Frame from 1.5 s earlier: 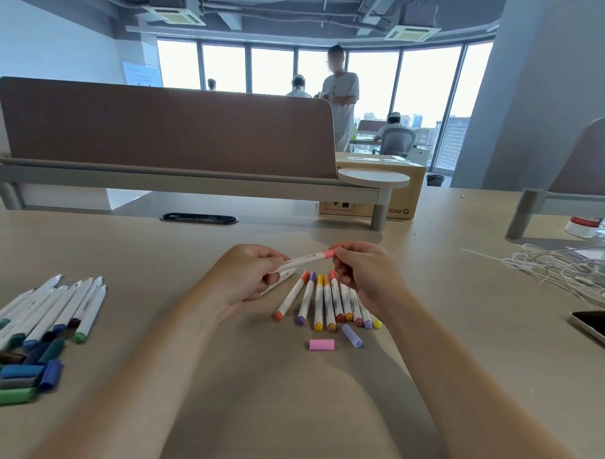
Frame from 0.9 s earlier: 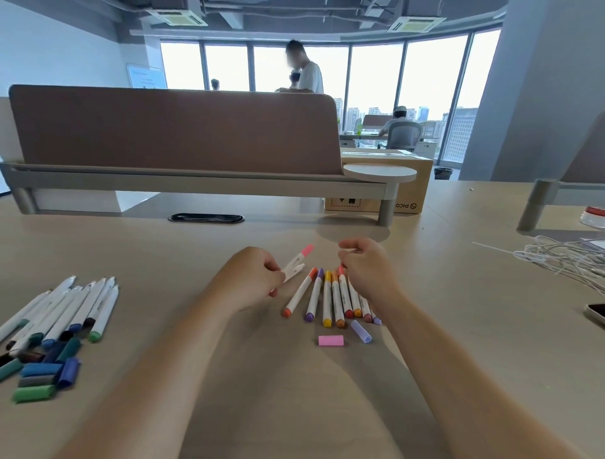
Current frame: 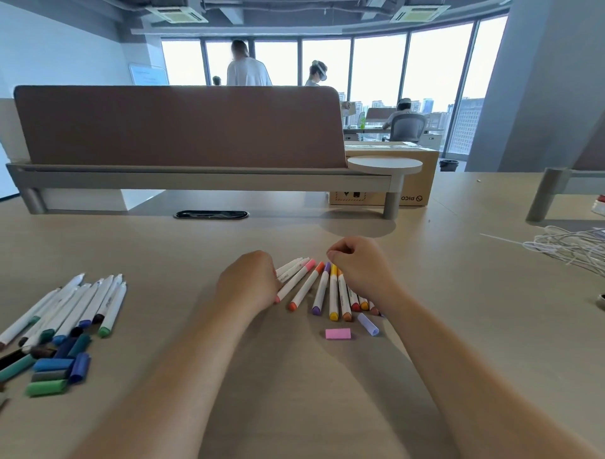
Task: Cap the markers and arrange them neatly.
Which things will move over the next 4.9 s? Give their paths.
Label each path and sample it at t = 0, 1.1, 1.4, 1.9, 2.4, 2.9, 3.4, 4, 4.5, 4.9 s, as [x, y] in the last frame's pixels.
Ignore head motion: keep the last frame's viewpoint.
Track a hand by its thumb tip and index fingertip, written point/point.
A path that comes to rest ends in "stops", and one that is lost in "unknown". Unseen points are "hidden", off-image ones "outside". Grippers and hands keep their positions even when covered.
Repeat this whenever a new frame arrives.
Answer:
white marker with pink end: [289, 271] [299, 238] [314, 246] [325, 258] [326, 259] [325, 258] [296, 250] [286, 275] stops
pink cap: [337, 334] [332, 326] [344, 289] [360, 235] [356, 236] [347, 241] [315, 237] [307, 262] [301, 262] [301, 262]
white marker with lavender end: [286, 266] [286, 266] [286, 266] [286, 266] [286, 266] [286, 266] [286, 266] [286, 266] [284, 269] [302, 243]
left hand: [270, 283]/[270, 285] [286, 264]/[294, 265] [293, 273]/[302, 269] [299, 278]/[311, 280] [299, 281]/[312, 279] [307, 272]/[315, 271] [282, 261]/[286, 265] [260, 258]/[271, 263] [269, 279]/[268, 282] [285, 264]/[289, 271]
right hand: [331, 249]/[325, 251] [327, 318]/[338, 317] [355, 255]/[359, 267] [370, 227]/[366, 224] [366, 228]/[362, 227] [355, 231]/[352, 233] [347, 235]/[353, 220] [338, 242]/[333, 247] [338, 244]/[332, 251] [341, 294]/[360, 291]

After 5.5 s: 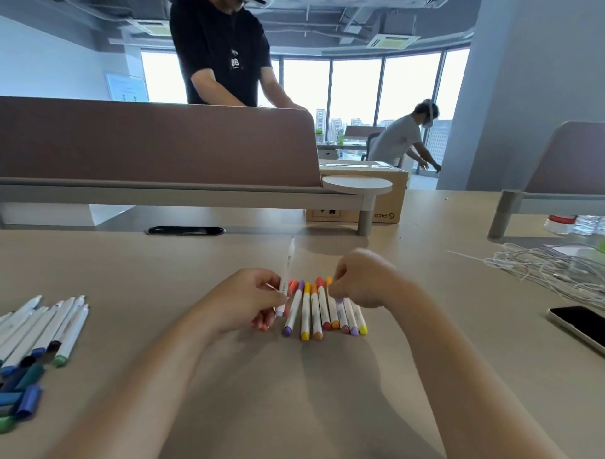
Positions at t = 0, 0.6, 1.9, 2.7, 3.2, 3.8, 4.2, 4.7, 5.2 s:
white marker with lavender end: [285, 279] [296, 289] [254, 289] [255, 299] stops
lavender cap: [333, 294] [330, 251] [265, 277] stops
white marker with green end: [72, 336] [72, 336] [72, 336] [72, 336] [72, 336] [89, 349] [76, 349] [60, 344] [29, 368]
green cap: [7, 424] [7, 424] [7, 424] [7, 424] [7, 424] [7, 424] outside outside outside
left hand: [281, 297]/[288, 298] [287, 305]/[295, 307] [239, 302]/[238, 314] [79, 266]/[104, 277] outside outside outside outside outside
right hand: [328, 293]/[339, 297] [337, 240]/[336, 240] [297, 268]/[287, 264] [129, 298]/[129, 316] [82, 330]/[79, 336] [77, 351]/[71, 359] [64, 354]/[63, 363] [24, 348]/[33, 354] outside

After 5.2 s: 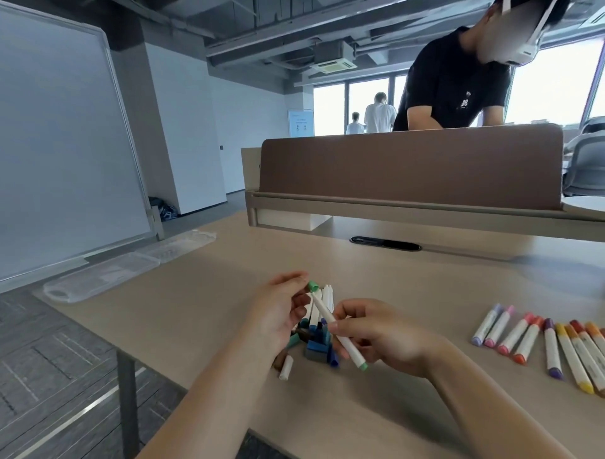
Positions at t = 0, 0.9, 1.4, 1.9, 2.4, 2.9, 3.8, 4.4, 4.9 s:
white marker with green end: [338, 331] [357, 316] [369, 328] [372, 333] [372, 333] [372, 333] hidden hidden hidden
green cap: [313, 287] [337, 285] hidden hidden hidden hidden [351, 300] [351, 300] hidden
white marker with dark blue end: [326, 305] [326, 305] [326, 305] [323, 305] [333, 299] [357, 295] [342, 336] [342, 327] [363, 319]
dark blue cap: [334, 358] [334, 358] [334, 358] [334, 358] [334, 358] [331, 349] [307, 292] [319, 293] [348, 297]
left hand: [309, 279]/[309, 275] [314, 285]/[318, 264] [299, 289]/[311, 287] [289, 293]/[300, 291] [335, 332]/[330, 319] [345, 360]/[336, 343] [304, 290]/[305, 282] [315, 290]/[314, 285] [304, 285]/[314, 281]
right hand: [326, 329]/[332, 331] [347, 309]/[353, 318] [349, 304]/[354, 308] [326, 314]/[328, 320] [342, 315]/[341, 321] [365, 318]/[362, 317] [342, 343]/[338, 345] [337, 325]/[335, 333] [363, 317]/[368, 321]

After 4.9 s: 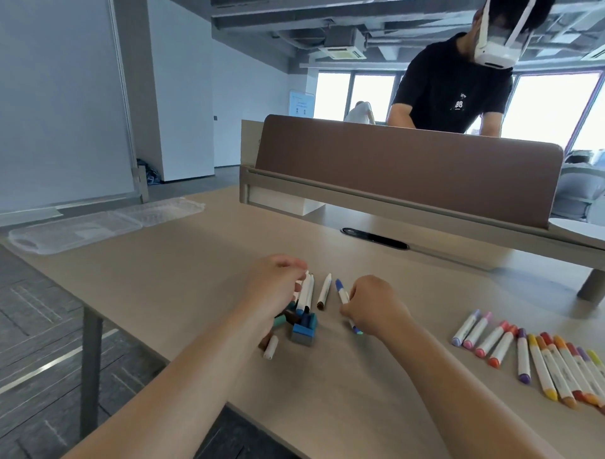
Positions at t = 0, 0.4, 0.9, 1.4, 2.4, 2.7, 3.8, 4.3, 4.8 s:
white marker with dark blue end: [350, 309] [356, 321] hidden hidden hidden hidden hidden hidden hidden
white marker with brown end: [324, 292] [324, 292] [322, 295] [318, 299] [316, 294] [320, 293] [330, 300] [328, 314] [334, 315]
dark brown cap: [291, 316] [291, 316] [291, 316] [291, 316] hidden hidden [293, 290] [297, 275] [307, 283]
left hand: [299, 267]/[309, 264] [297, 268]/[309, 268] [276, 275]/[279, 277] [262, 323]/[276, 312] [279, 306]/[286, 305] [290, 311]/[295, 311] [289, 291]/[290, 291] [282, 271]/[294, 271] [297, 271]/[311, 275]
right hand: [351, 306]/[356, 310] [349, 293]/[348, 298] [329, 296]/[329, 295] [320, 312]/[317, 314] [316, 303]/[314, 306] [318, 302]/[320, 304] [326, 302]/[328, 312] [324, 317]/[320, 322] [325, 308]/[324, 323]

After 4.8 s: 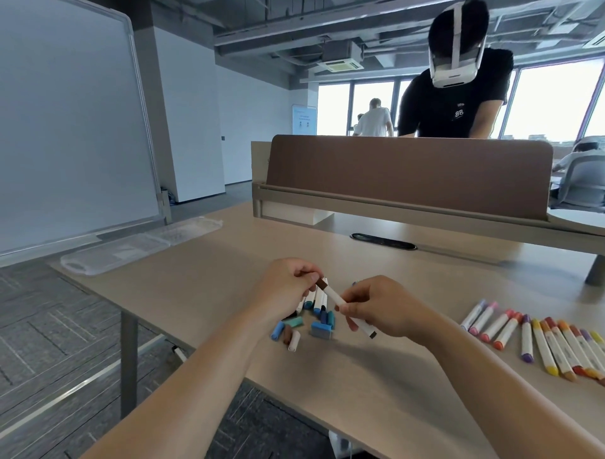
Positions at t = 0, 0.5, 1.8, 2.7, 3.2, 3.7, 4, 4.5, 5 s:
dark brown cap: [321, 283] [341, 288] hidden hidden hidden hidden hidden [350, 287] [350, 287]
white marker with sky blue end: [319, 294] [319, 294] hidden [311, 306] [320, 289] [344, 290] [350, 293] [339, 311] [336, 319]
sky blue cap: [321, 326] [321, 326] [321, 326] [321, 326] [321, 326] [326, 333] [327, 331] [297, 282] [304, 283]
left hand: [312, 273]/[324, 275] [302, 283]/[314, 276] [291, 289]/[302, 289] [292, 293]/[306, 300] [305, 311]/[306, 322] [327, 332]/[322, 324] [325, 333]/[320, 325] [296, 281]/[301, 275] [299, 279]/[303, 272]
right hand: [338, 303]/[339, 317] [357, 297]/[363, 304] [315, 304]/[320, 301] [313, 302]/[318, 304] [325, 296]/[331, 302] [348, 304]/[351, 310] [354, 308]/[349, 305] [339, 322]/[340, 320] [337, 329]/[335, 331]

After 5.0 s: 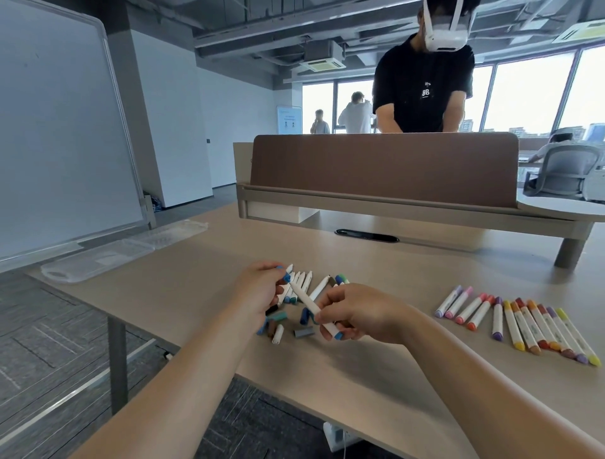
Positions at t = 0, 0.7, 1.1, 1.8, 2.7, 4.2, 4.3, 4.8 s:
white marker with sky blue end: [316, 309] [333, 293] [341, 304] hidden hidden [349, 318] hidden hidden
sky blue cap: [285, 277] [314, 269] [331, 288] hidden hidden hidden hidden hidden
white marker with black end: [318, 290] [318, 290] [318, 290] [304, 291] [309, 304] [330, 294] [331, 301] hidden
black cap: [271, 309] [271, 309] [271, 309] [271, 309] [272, 288] [318, 275] [318, 283] hidden
left hand: [281, 273]/[284, 267] [303, 272]/[299, 255] [296, 274]/[306, 272] [269, 280]/[274, 283] [262, 289]/[267, 286] [277, 267]/[286, 267] [276, 266]/[285, 268] [275, 268]/[282, 272]
right hand: [317, 319]/[316, 321] [332, 295]/[336, 302] [344, 308]/[351, 299] [315, 292]/[311, 288] [307, 305]/[311, 304] [335, 288]/[335, 289] [341, 288]/[335, 289] [307, 284]/[305, 283]

